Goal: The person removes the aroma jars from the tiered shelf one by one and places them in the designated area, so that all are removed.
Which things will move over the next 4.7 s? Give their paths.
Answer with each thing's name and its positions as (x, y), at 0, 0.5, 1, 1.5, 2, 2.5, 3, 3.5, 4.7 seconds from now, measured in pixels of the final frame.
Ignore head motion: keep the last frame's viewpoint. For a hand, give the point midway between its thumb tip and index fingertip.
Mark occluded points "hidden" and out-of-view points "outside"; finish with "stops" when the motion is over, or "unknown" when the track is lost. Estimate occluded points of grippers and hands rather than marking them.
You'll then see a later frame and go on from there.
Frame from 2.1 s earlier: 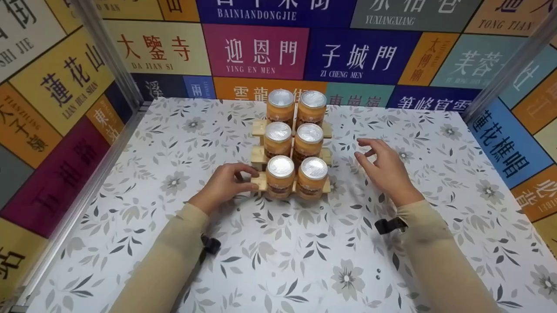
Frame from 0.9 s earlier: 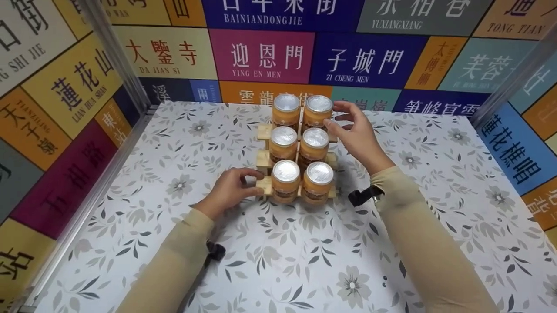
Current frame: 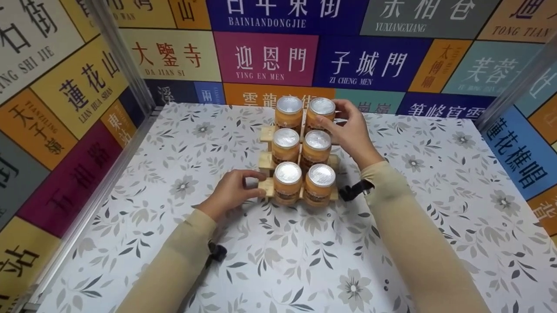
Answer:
orange jar with silver lid: (320, 114) (338, 121) (359, 128) (363, 140) (362, 152) (359, 157) stops
right hand: (328, 105) (347, 107) (369, 115) (374, 127) (372, 141) (370, 146) (371, 140) (357, 131) (316, 115)

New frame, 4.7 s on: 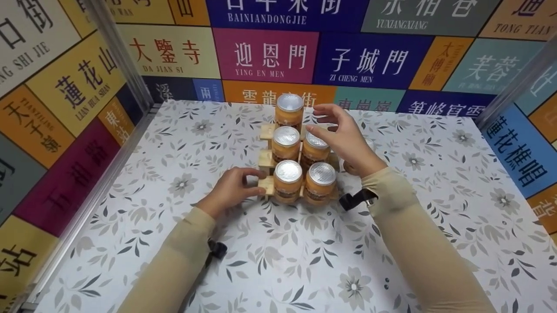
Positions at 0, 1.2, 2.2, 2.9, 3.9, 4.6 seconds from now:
orange jar with silver lid: (289, 110) (289, 110) (296, 112) (309, 109) (346, 119) (373, 127)
right hand: (317, 113) (298, 103) (307, 103) (321, 97) (359, 105) (386, 113)

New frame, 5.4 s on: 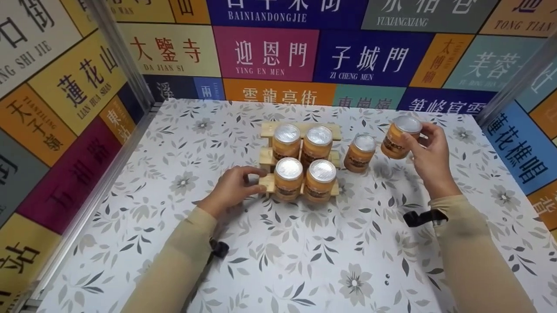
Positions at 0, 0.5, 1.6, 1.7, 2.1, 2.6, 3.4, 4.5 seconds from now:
orange jar with silver lid: (400, 137) (392, 149) (384, 156) stops
right hand: (416, 124) (408, 137) (402, 142) (404, 140) (385, 134) (355, 137) (329, 132) (327, 133)

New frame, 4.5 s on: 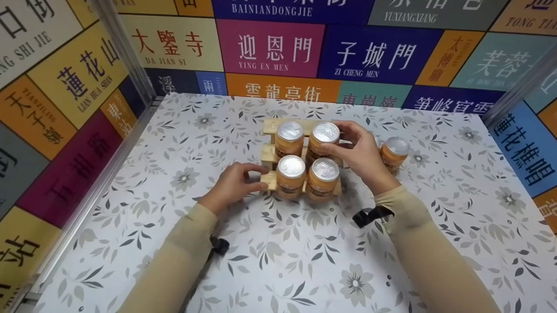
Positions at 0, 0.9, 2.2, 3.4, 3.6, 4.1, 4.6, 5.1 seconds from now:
orange jar with silver lid: (324, 140) (353, 144) (417, 137) (427, 155) (425, 158) stops
right hand: (331, 130) (363, 130) (429, 123) (436, 144) (435, 145) (432, 149) (436, 141) (414, 134)

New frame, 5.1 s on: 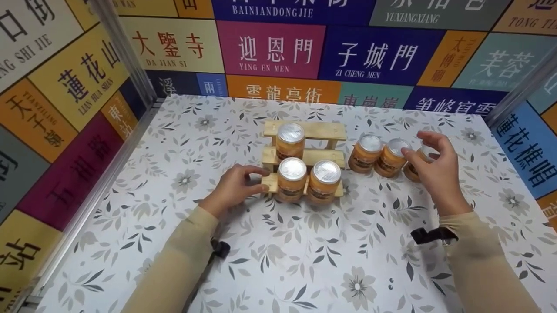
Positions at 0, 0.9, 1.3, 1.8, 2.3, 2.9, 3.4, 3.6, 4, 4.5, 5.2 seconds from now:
orange jar with silver lid: (291, 141) (291, 141) (291, 141) (291, 141) (291, 141) (290, 141) (297, 139) (301, 138) (314, 135) (335, 131) (366, 146)
right hand: (416, 135) (360, 144) (336, 145) (313, 137) (300, 132) (297, 133) (305, 129) (310, 127) (324, 122) (346, 118) (377, 133)

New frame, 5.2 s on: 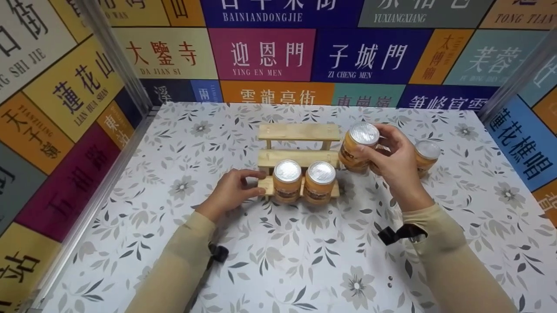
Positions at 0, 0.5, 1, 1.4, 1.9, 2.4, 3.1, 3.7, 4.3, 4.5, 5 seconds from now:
orange jar with silver lid: (359, 145) (363, 155) (360, 170) (358, 175) (358, 175) (363, 167) (363, 167) (363, 167) (363, 167) (363, 167) hidden
orange jar with silver lid: (319, 182) (319, 182) (319, 182) (319, 182) (319, 182) (319, 182) (319, 182) (319, 181) (325, 180) (329, 177) (343, 171)
right hand: (369, 132) (375, 144) (371, 159) (371, 163) (369, 163) (355, 156) (332, 174) (328, 172) (334, 170) (339, 168) (354, 161)

